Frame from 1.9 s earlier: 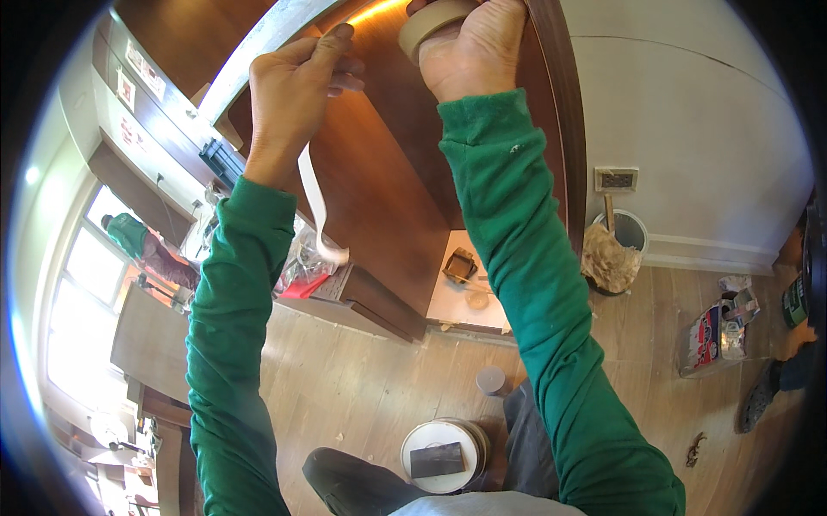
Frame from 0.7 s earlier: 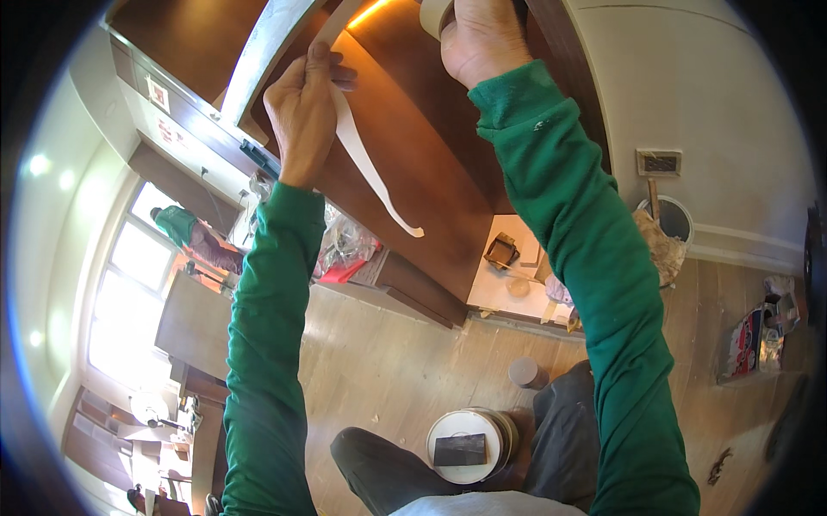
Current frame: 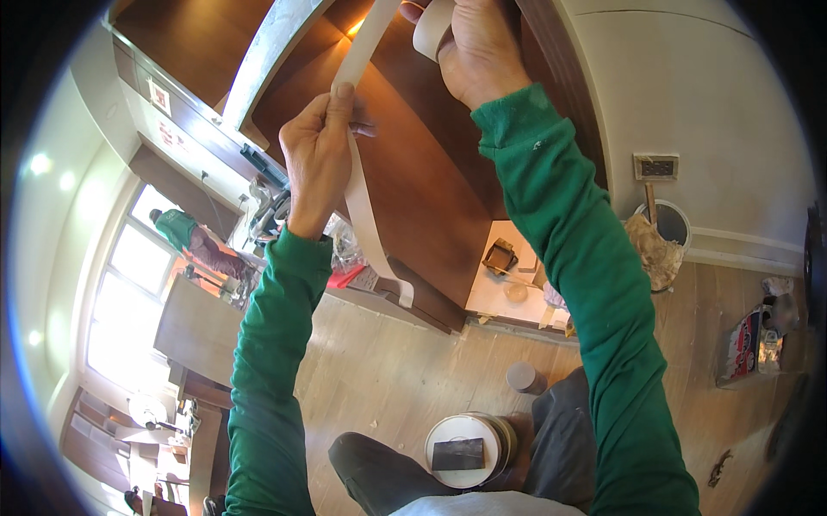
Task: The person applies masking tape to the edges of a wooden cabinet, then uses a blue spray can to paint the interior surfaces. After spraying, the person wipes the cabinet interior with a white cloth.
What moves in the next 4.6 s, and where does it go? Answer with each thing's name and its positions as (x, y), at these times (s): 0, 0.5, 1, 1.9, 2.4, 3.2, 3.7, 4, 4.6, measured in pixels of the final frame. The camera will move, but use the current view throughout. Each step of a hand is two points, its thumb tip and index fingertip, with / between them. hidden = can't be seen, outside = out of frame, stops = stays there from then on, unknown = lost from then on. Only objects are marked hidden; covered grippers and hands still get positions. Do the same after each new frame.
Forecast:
roll of masking tape: (433, 28) (423, 24) (426, 25) (422, 106) (448, 141) (460, 149) stops
strip of masking tape: (349, 148) (321, 144) (312, 141) (308, 152) (306, 153) (303, 154) (289, 145) (284, 140) (281, 140)
left hand: (347, 85)/(364, 106) (324, 47)/(341, 67) (316, 32)/(334, 50) (295, 92)/(302, 101) (277, 90)/(285, 103) (271, 103)/(282, 114) (268, 119)/(282, 126) (259, 118)/(269, 123) (258, 110)/(262, 117)
right hand: outside outside outside (410, 50)/(406, 45) (432, 95)/(425, 91) (445, 103)/(438, 99) (454, 102)/(447, 99) (455, 103)/(448, 99) (449, 102)/(441, 98)

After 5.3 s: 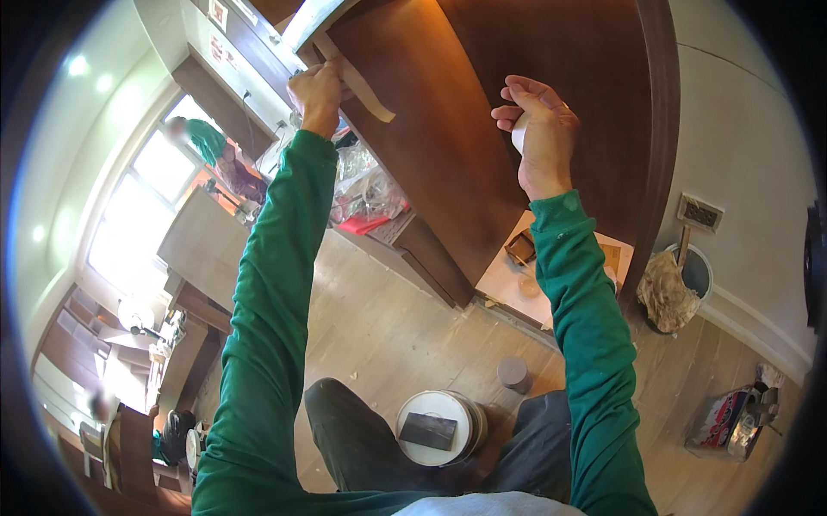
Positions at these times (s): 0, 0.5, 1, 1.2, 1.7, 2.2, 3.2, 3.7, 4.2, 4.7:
roll of masking tape: (521, 135) (507, 145) (510, 148) (511, 148) (515, 145) (530, 141) (561, 134) (558, 139) (468, 152) (392, 214)
strip of masking tape: (346, 71) (346, 81) (342, 71) (338, 75) (338, 76) (336, 86) stops
left hand: (337, 55)/(340, 66) (325, 54)/(326, 72) (315, 49)/(324, 62) (316, 53)/(321, 78) (357, 99)/(335, 130) (316, 50)/(305, 75) (381, 23)/(384, 3) (350, 14)/(321, 14) (389, 80)/(380, 66) (349, 195)/(381, 190)
right hand: (516, 86)/(510, 81) (498, 96)/(492, 93) (502, 99)/(496, 95) (504, 100)/(499, 96) (508, 95)/(503, 90) (497, 100)/(488, 95) (500, 99)/(494, 95) (502, 103)/(496, 100) (462, 99)/(430, 103) (392, 160)/(384, 165)

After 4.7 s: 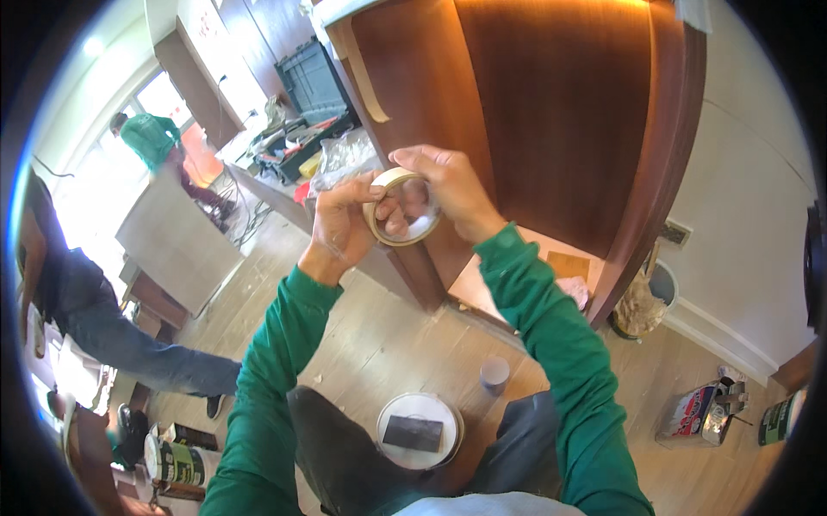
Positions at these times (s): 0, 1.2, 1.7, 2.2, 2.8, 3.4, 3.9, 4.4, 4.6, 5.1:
roll of masking tape: (402, 206) (292, 378) (286, 395) (353, 370) (310, 381) (311, 399) (306, 405) (283, 372) (304, 349) (312, 350)
blue spray can: (494, 381) (494, 381) (492, 383) (497, 333) (507, 240) (496, 271) (411, 280) (544, 242) (397, 334) (393, 296)
grey spray can cap: (495, 372) (495, 372) (496, 376) (478, 309) (385, 277) (396, 343) (403, 375) (339, 285) (364, 262) (366, 281)
left hand: (362, 181)/(393, 180) (319, 261)/(340, 259) (406, 328)/(409, 327) (483, 323)/(483, 281) (368, 271)/(382, 261) (387, 318)/(423, 327) (417, 351)/(442, 332) (365, 273)/(352, 240) (378, 256)/(363, 224) (389, 264)/(375, 231)
right hand: (411, 150)/(394, 156) (467, 253)/(462, 238) (490, 397)/(492, 360) (481, 344)/(483, 305) (528, 250)/(517, 151) (559, 243)/(499, 163) (423, 280)/(445, 199) (558, 231)/(571, 194) (433, 322)/(476, 233) (397, 335)/(412, 238)

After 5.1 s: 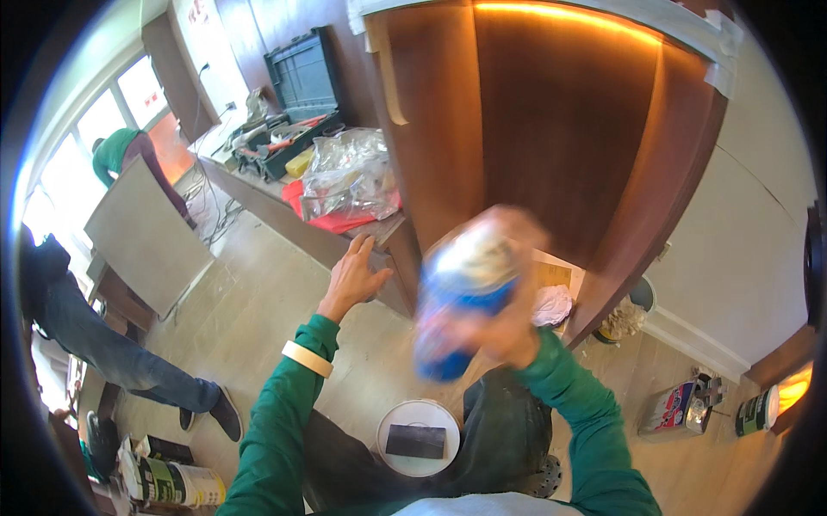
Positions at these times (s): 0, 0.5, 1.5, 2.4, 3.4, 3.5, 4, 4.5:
blue spray can: (463, 303) (541, 122) (539, 103) (506, 98) (469, 105) (471, 104) (432, 112) (402, 113)
left hand: (390, 270)/(375, 236) (387, 282)/(374, 238) (383, 286)/(372, 239) stops
right hand: (445, 343)/(468, 246) (492, 87)/(584, 72) (500, 72)/(593, 80) (461, 64)/(528, 49) (448, 72)/(514, 62) (451, 70)/(518, 62) (410, 80)/(470, 58) (382, 85)/(429, 56)

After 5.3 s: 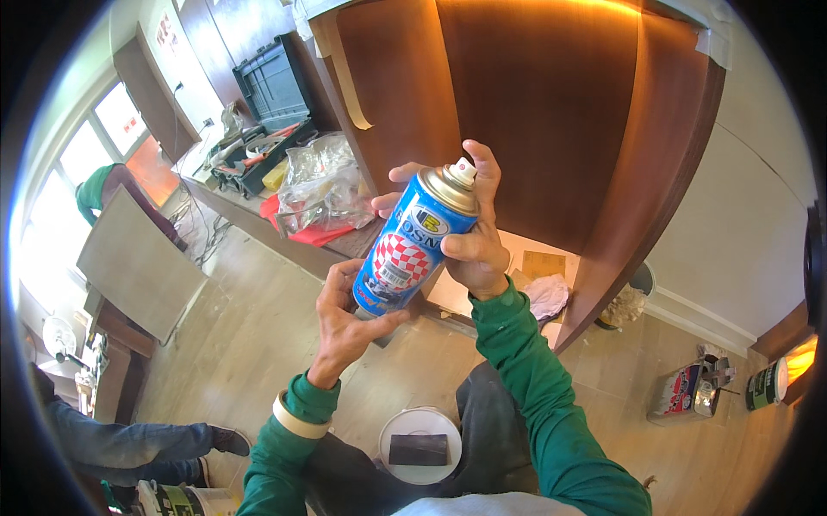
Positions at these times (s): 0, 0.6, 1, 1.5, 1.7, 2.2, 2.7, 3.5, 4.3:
roll of masking tape: (298, 421) (291, 396) (289, 385) stops
blue spray can: (411, 243) (615, 251) (471, 349) (594, 174) (605, 126) (630, 80) (622, 76) (625, 86) (630, 104)
grey spray can cap: (377, 330) (350, 294) (345, 303) (347, 306) (349, 308) stops
left hand: (402, 311)/(376, 265) (366, 283)/(349, 247) (367, 289)/(340, 252) (367, 296)/(345, 249) (366, 298)/(344, 250) stops
right hand: (449, 243)/(463, 134) (476, 316)/(536, 256) (499, 349)/(510, 265) (555, 186)/(676, 176) (595, 105)/(699, 143) (602, 44)/(707, 77) (594, 40)/(687, 58) (592, 57)/(685, 68) (584, 84)/(714, 120)

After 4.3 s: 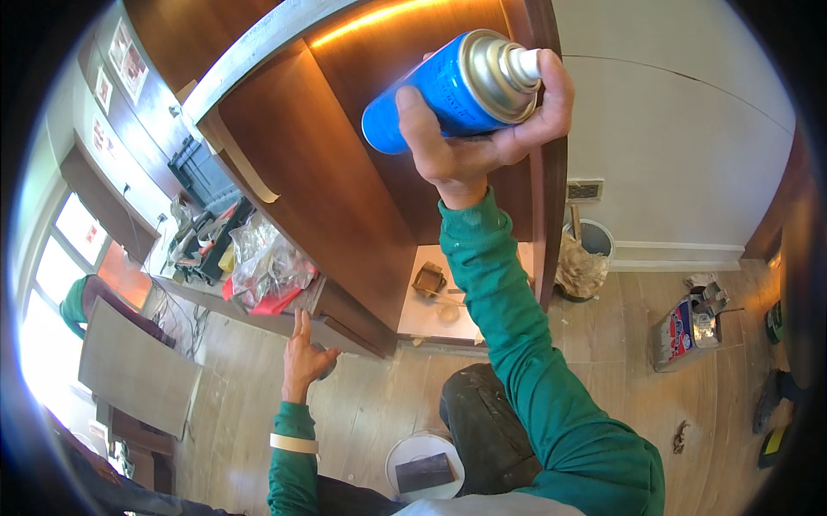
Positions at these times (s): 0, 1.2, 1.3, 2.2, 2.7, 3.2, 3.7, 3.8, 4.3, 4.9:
blue spray can: (446, 93) (436, 94) (431, 87) (353, 149) (339, 134) (315, 159) (294, 179) (305, 159) (284, 178) (293, 163)
right hand: (404, 96)/(544, 56) (405, 87)/(546, 43) (406, 76)/(550, 31) (318, 159)/(399, 79) (308, 142)/(390, 62) (282, 169)/(354, 93) (267, 187)/(323, 113) (275, 165)/(350, 94) (260, 186)/(295, 114) (266, 168)/(320, 93)

